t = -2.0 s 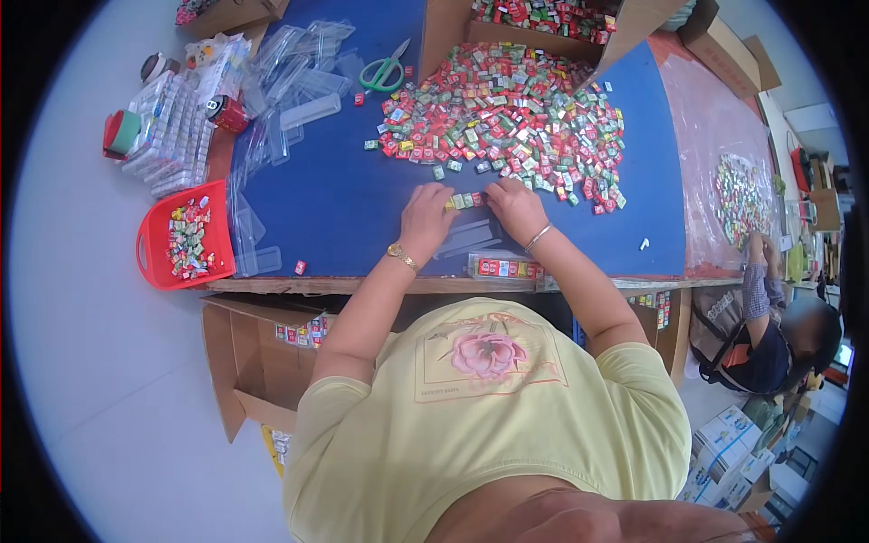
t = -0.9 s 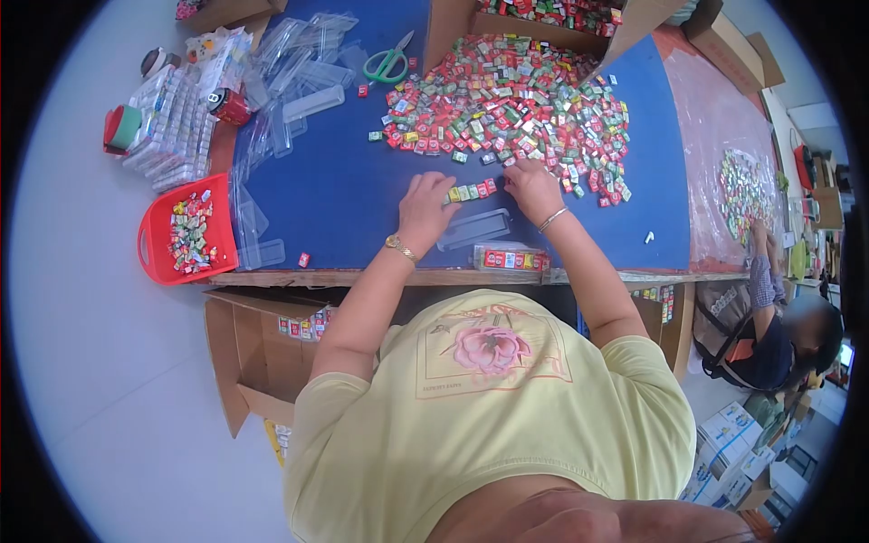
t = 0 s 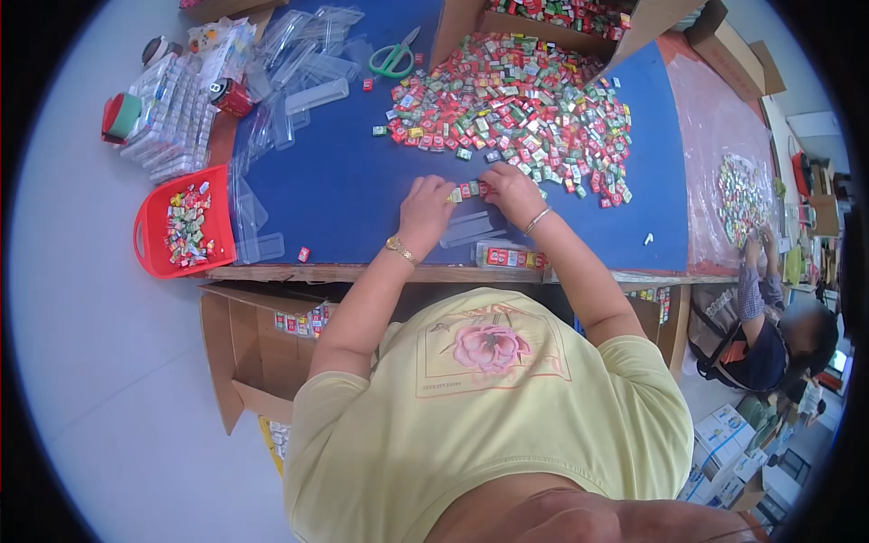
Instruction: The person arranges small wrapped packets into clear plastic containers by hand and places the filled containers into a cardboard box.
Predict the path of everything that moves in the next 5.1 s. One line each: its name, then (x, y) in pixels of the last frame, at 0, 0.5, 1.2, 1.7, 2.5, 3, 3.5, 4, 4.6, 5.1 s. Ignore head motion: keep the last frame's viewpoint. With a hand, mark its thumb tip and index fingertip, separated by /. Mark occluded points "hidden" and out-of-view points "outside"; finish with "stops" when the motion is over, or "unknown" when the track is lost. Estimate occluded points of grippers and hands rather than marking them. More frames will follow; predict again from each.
clear plastic container: (471, 228) (471, 228) (478, 228) (472, 212) (514, 257) stops
clear plastic container: hidden hidden hidden (252, 210) (252, 210) (256, 204) (469, 215) stops
row of small wrapped packets: (467, 190) (464, 192) (479, 227) (472, 212) (516, 259) stops
left hand: (452, 208)/(453, 188) (446, 207)/(450, 185) (457, 247)/(460, 229) (452, 232)/(454, 204) (416, 205)/(404, 184) (262, 220)/(250, 220) (465, 200)/(468, 197) (461, 173)/(463, 159) (466, 186)/(467, 169) (461, 198)/(459, 175)
right hand: (490, 200)/(482, 177) (484, 199)/(474, 177) (504, 227)/(499, 214) (502, 223)/(501, 207) (549, 248)/(556, 227) (545, 227)/(548, 217) (510, 182)/(516, 175) (490, 180)/(495, 168) (498, 167)/(491, 153) (485, 181)/(483, 169)

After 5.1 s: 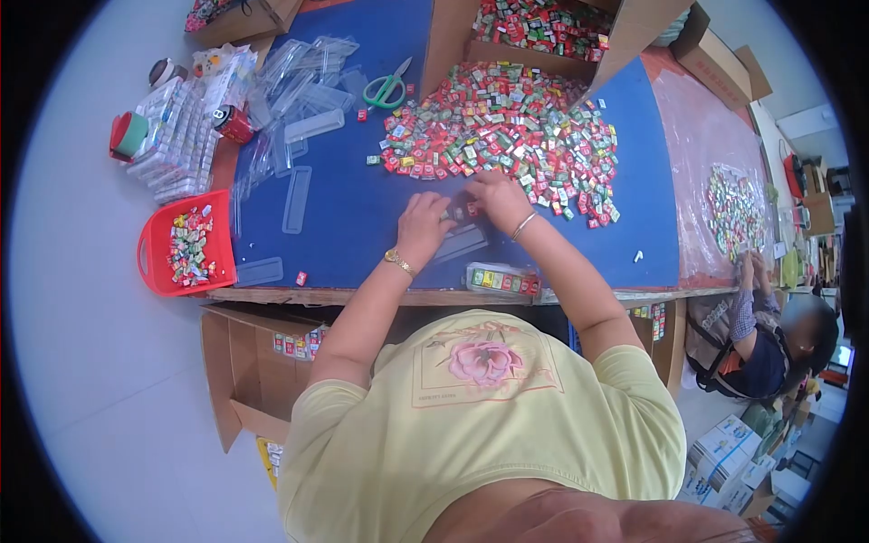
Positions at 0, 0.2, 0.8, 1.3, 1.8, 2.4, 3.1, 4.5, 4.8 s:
row of small wrapped packets: (459, 212) (463, 210) (475, 210) (481, 209) (465, 208) (469, 209) (475, 210) (455, 243) (450, 245)
left hand: (450, 224)/(448, 201) (459, 223)/(459, 200) (473, 222)/(476, 203) (471, 218)/(474, 204) (460, 219)/(462, 204) (450, 224)/(449, 199) (459, 224)/(463, 203) (436, 258)/(438, 241) (429, 261)/(427, 238)
right hand: (474, 207)/(472, 195) (485, 204)/(482, 193) (505, 222)/(502, 205) (511, 207)/(507, 194) (475, 213)/(473, 199) (509, 193)/(508, 179) (506, 195)/(501, 191) (479, 245)/(475, 235) (482, 245)/(479, 234)

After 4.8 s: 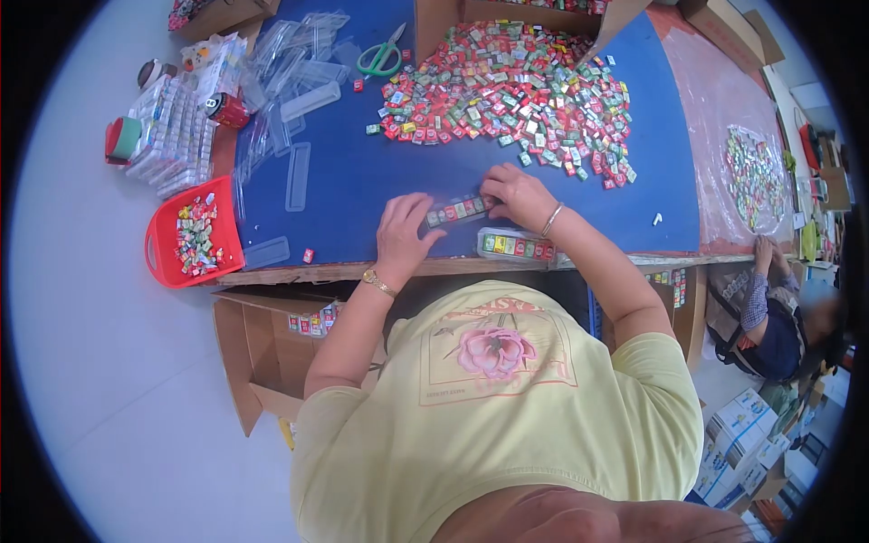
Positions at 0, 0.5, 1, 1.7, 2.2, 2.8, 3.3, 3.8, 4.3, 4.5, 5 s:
clear plastic container: (458, 210) (505, 240) (518, 245) (510, 232) (515, 239) stops
clear plastic container: (297, 176) (297, 176) (297, 176) (297, 176) (297, 176) (322, 184) (357, 199) (496, 199) (492, 212) stops
row of small wrapped packets: (458, 210) (504, 238) (516, 242) (509, 229) (515, 238) stops
left hand: (437, 229)/(433, 205) (480, 257)/(487, 224) (493, 261)/(510, 222) (506, 260)/(497, 227) (399, 185)/(372, 158) (326, 191)/(318, 184) (360, 215)/(356, 206) (493, 208)/(497, 195) (487, 162)/(488, 153) (484, 172)/(487, 161) (485, 191)/(489, 173)
right hand: (492, 210)/(489, 198) (544, 248)/(539, 231) (540, 264)/(532, 224) (527, 257)/(521, 219) (534, 254)/(525, 205) (652, 454)/(654, 424) (618, 475)/(623, 452) (525, 171)/(524, 162) (533, 168)/(527, 156) (534, 180)/(530, 167) (512, 171)/(505, 162)

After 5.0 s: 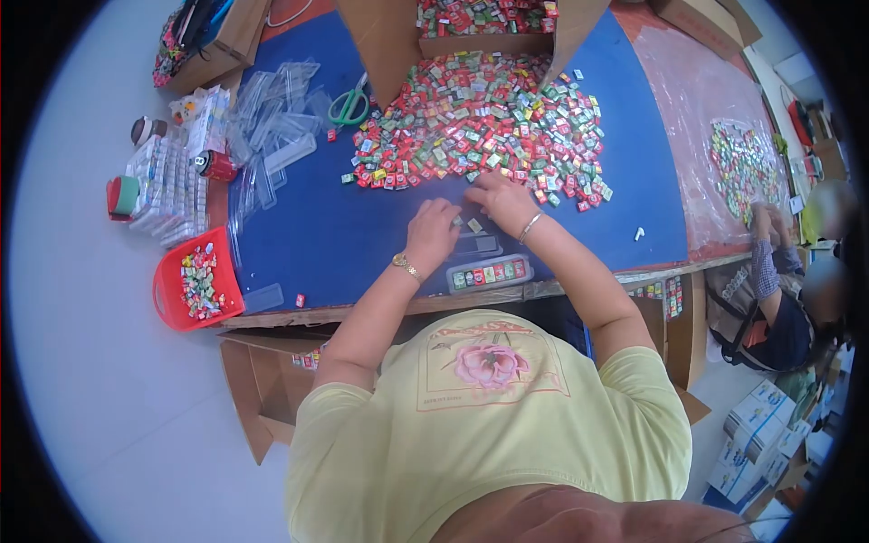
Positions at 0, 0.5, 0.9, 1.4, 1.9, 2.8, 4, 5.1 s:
row of small wrapped packets: hidden (456, 215) (458, 212) (468, 214) (474, 212) (469, 213) (453, 219) (461, 221)
left hand: (456, 230)/(458, 212) (448, 232)/(447, 212) (455, 227)/(457, 206) (460, 225)/(463, 205) (478, 188)/(475, 177) (453, 231)/(451, 211) (438, 235)/(435, 215) (445, 238)/(445, 215)
right hand: (480, 207)/(473, 198) (467, 209)/(460, 203) (474, 211)/(470, 204) (488, 209)/(487, 199) (505, 201)/(507, 193) (518, 217)/(512, 198) (446, 186)/(445, 177) (486, 227)/(471, 203)

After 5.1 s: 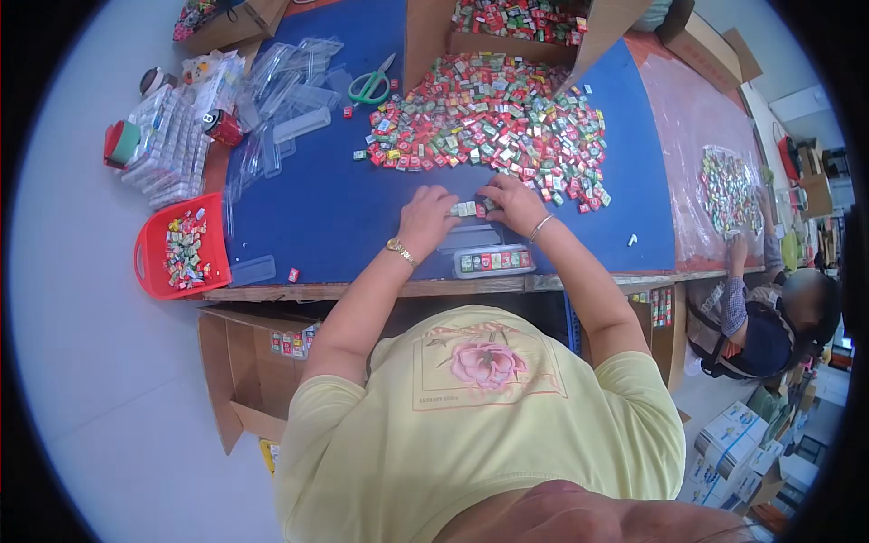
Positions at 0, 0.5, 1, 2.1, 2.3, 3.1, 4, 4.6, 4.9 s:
clear plastic container: (467, 238) (467, 238) (467, 238) (473, 200) (474, 202) (483, 198) (467, 201) (496, 259) (497, 260)
row of small wrapped packets: (470, 209) (469, 208) (470, 218) (472, 202) (473, 203) (483, 199) (467, 202) (494, 259) (495, 259)
left hand: (454, 223)/(455, 201) (454, 222)/(455, 204) (455, 231)/(459, 213) (462, 218)/(468, 201) (465, 218)/(470, 204) (465, 217)/(468, 204) (451, 216)/(451, 192) (475, 279)/(481, 246) (471, 276)/(491, 235)
right hand: (492, 217)/(482, 192) (488, 215)/(480, 197) (491, 227)/(481, 210) (487, 204)/(483, 194) (489, 197)/(486, 189) (499, 189)/(501, 183) (494, 207)/(487, 190) (518, 274)/(511, 242) (515, 273)/(503, 241)

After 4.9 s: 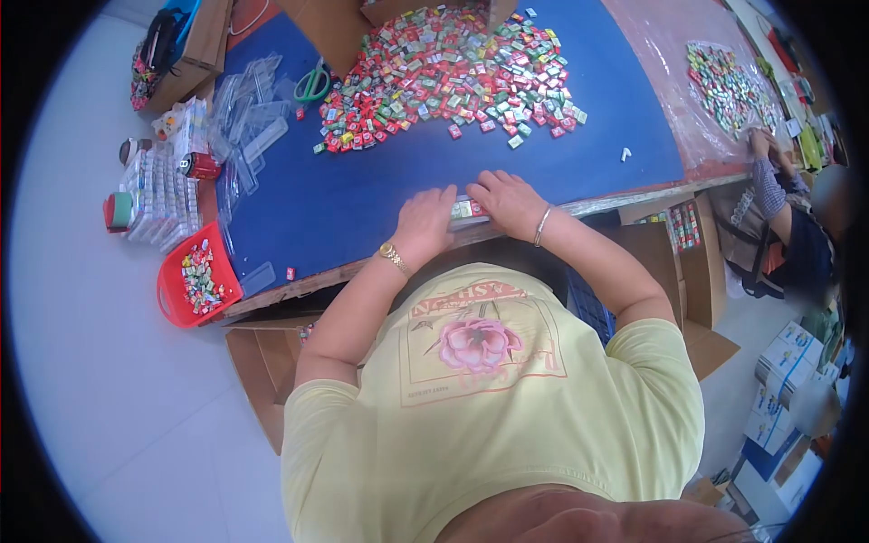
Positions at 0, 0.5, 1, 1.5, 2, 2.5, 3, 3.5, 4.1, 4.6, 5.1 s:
clear plastic container: (467, 209) (457, 190) (470, 198) (477, 185) (266, 361) (295, 318) (297, 317) (294, 317) (289, 337) stops
clear plastic container: (257, 278) (257, 278) (257, 278) (257, 278) (257, 278) (257, 278) (257, 278) (257, 278) (307, 247) (442, 217) (457, 214)
row of small wrapped packets: (467, 209) (456, 189) (470, 196) (481, 182) (267, 362) (296, 318) (298, 317) (294, 316) (289, 337) stops
left hand: (445, 231)/(453, 185) (439, 217)/(442, 177) (457, 221)/(450, 185) (450, 212)/(444, 197) (279, 369)/(268, 375) (298, 332)/(293, 331) (290, 322)/(296, 323) (278, 322)/(284, 320) (282, 351)/(277, 344) (419, 233)/(418, 217) (424, 217)/(422, 203)
right hand: (493, 218)/(469, 188) (485, 199)/(464, 178) (492, 202)/(467, 180) (476, 200)/(443, 162) (349, 274)/(327, 257) (355, 278)/(326, 270) (357, 276)/(327, 270) (333, 278)/(314, 271) (318, 244)/(317, 234) (433, 104)/(424, 82) (452, 149)/(438, 130)

